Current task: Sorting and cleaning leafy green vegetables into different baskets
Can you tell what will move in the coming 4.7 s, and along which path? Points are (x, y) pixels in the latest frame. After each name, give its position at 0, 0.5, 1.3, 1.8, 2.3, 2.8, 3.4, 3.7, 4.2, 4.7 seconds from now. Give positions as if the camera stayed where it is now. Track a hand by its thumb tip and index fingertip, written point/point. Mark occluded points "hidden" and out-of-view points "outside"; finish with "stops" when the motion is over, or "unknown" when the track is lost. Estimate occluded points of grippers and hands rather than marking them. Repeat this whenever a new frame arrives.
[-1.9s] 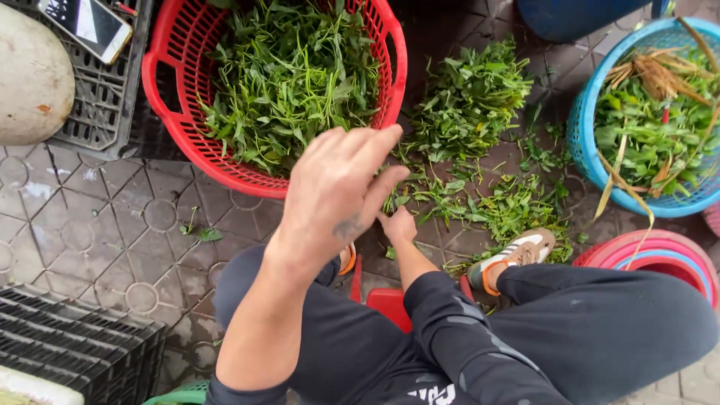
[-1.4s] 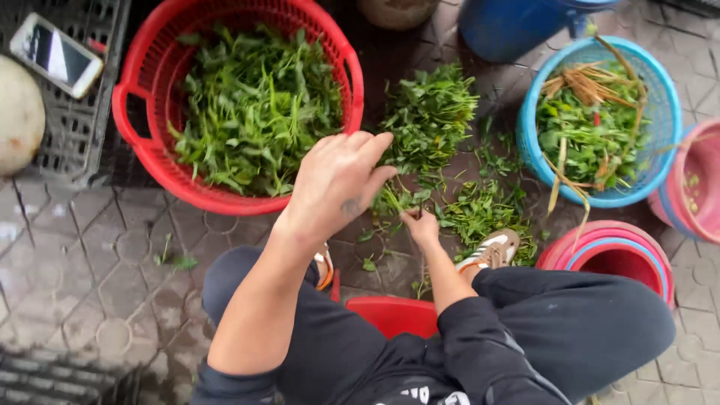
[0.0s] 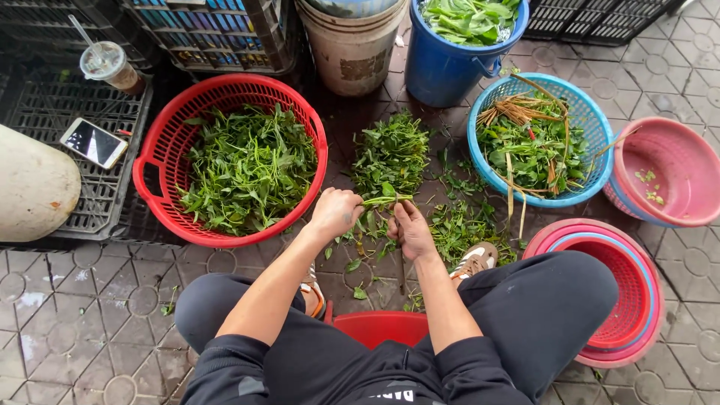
knife with dark handle: (399, 250) (402, 251) (417, 249) (414, 250) (404, 223) (407, 265) (414, 246) (412, 250) (419, 247) (405, 232)
leafy green sprig: (382, 198) (403, 218) (342, 195) hidden hidden hidden hidden hidden hidden hidden
leafy green sprig: hidden hidden hidden hidden hidden (386, 228) (390, 211) (385, 215) (383, 225) (374, 198)
left hand: (362, 210)/(359, 208) (387, 223)/(381, 222) (323, 208)/(319, 211) (306, 203)/(299, 169) (332, 214)/(332, 176) (359, 207)/(360, 175) (379, 219)/(374, 211) (371, 214)/(369, 219) (370, 224)/(370, 228) (356, 188)/(360, 194)
right hand: (398, 205)/(394, 197) (436, 201)/(431, 210) (434, 203)/(440, 213) (422, 209)/(424, 211) (409, 186)/(411, 186) (396, 232)/(398, 233) (407, 204)/(408, 204) (412, 198)/(397, 202) (445, 198)/(439, 210) (417, 210)/(397, 193)

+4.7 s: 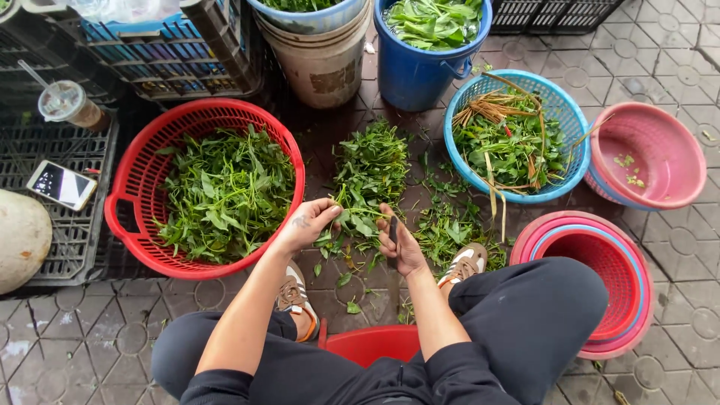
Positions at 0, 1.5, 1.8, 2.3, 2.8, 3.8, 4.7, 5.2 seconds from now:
knife with dark handle: (393, 247) (408, 238) (401, 280) (400, 274) (400, 269) (409, 246) (408, 237) (399, 269)
leafy green sprig: (358, 216) (276, 175) hidden hidden hidden hidden hidden hidden
leafy green sprig: hidden hidden hidden (383, 238) (372, 225) (381, 199) hidden hidden
left hand: (338, 208)/(343, 214) (272, 191)/(261, 176) (248, 210)/(228, 182) (301, 241)/(298, 204) (348, 221)/(347, 187) (366, 209)/(362, 210) (325, 213)/(329, 217) (290, 223)/(282, 190)
right hand: (402, 224)/(381, 207) (431, 206)/(425, 215) (409, 243)/(416, 244) (382, 253)/(389, 252) (388, 229)/(386, 231) (411, 195)/(401, 205) (438, 196)/(425, 206) (384, 251)/(392, 246)

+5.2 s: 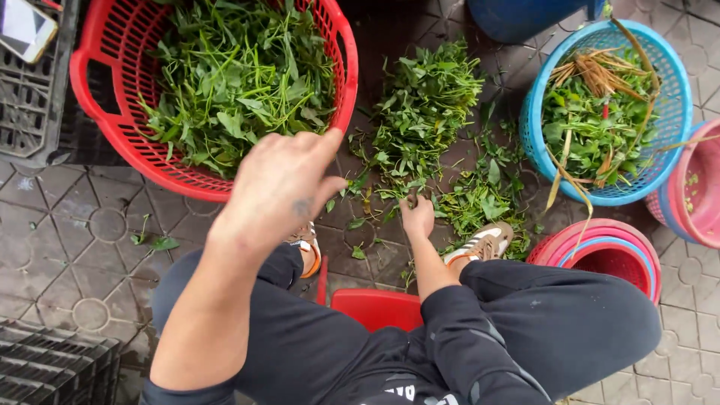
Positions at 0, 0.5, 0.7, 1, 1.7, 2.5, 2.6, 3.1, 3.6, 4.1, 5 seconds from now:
knife with dark handle: (412, 225) (420, 235) (430, 237) (452, 240) (416, 224) (423, 224) (427, 215) (434, 217) (444, 221) (433, 226) (413, 232)
leafy green sprig: (403, 189) (402, 192) (418, 203) (425, 188) (369, 133) hidden hidden hidden hidden hidden hidden
leafy green sprig: hidden hidden hidden hidden hidden hidden hidden (409, 157) (417, 176) (417, 173) hidden
left hand: (338, 184)/(337, 134) (390, 176)/(376, 160) (426, 188)/(408, 182) (427, 171)/(411, 173) (372, 147)/(364, 149) (288, 146)/(256, 106) (313, 179)/(300, 129) (359, 190)/(360, 138) (401, 164)/(403, 158) (403, 164)/(399, 160) (303, 134)/(267, 80)
right hand: (402, 202)/(412, 198) (408, 205)/(415, 201) (418, 210)/(423, 203) (484, 189)/(449, 175) (445, 166)/(427, 164) (435, 191)/(438, 184) (436, 176)/(437, 169) (427, 168)/(429, 168) (433, 186)/(431, 180) (469, 179)/(436, 170) (428, 188)/(427, 189)

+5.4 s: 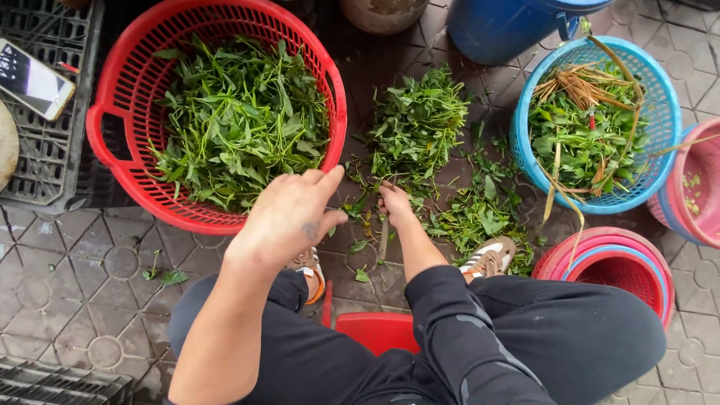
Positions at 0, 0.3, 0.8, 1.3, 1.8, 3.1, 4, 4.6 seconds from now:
knife with dark handle: (385, 228) (403, 240) (409, 265) (421, 241) (440, 246) (432, 258) (414, 262) hidden
leafy green sprig: (367, 189) (391, 186) (362, 227) (389, 184) (433, 220) (420, 202) hidden hidden
left hand: (340, 219)/(339, 171) (380, 176)/(374, 151) (388, 220)/(379, 217) (377, 193)/(374, 191) (422, 223)/(417, 220) (412, 203)/(404, 206) (290, 197)/(273, 154) (340, 240)/(340, 192)
right hand: (381, 189)/(384, 185) (394, 215)/(392, 200) (378, 257)/(366, 242) (432, 215)/(409, 213) (487, 196)/(471, 192) (456, 207)/(430, 198) (430, 224)/(432, 224) (439, 149)/(443, 152)

